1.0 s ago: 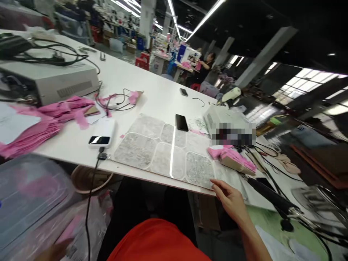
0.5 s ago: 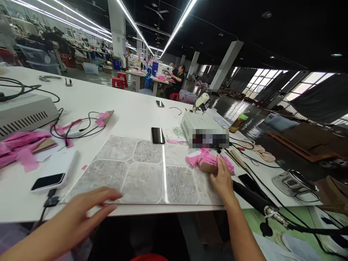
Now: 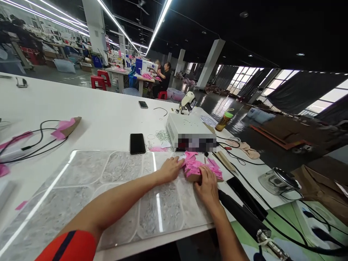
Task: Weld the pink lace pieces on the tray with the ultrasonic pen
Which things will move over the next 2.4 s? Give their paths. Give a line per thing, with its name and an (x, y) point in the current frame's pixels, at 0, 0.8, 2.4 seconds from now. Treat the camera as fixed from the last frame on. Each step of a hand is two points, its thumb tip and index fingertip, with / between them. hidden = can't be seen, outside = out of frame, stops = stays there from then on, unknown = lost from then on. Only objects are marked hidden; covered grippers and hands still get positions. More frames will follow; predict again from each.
stack of pink lace pieces with cardboard backing: (197, 170) (124, 175) (111, 175)
small pink lace bundle with white paper: (181, 166) (181, 166) (155, 171)
left hand: (178, 171)/(184, 161) (129, 142)/(129, 145) (168, 159)/(164, 165)
right hand: (200, 181)/(198, 167) (137, 182)/(131, 167) (159, 176)/(160, 180)

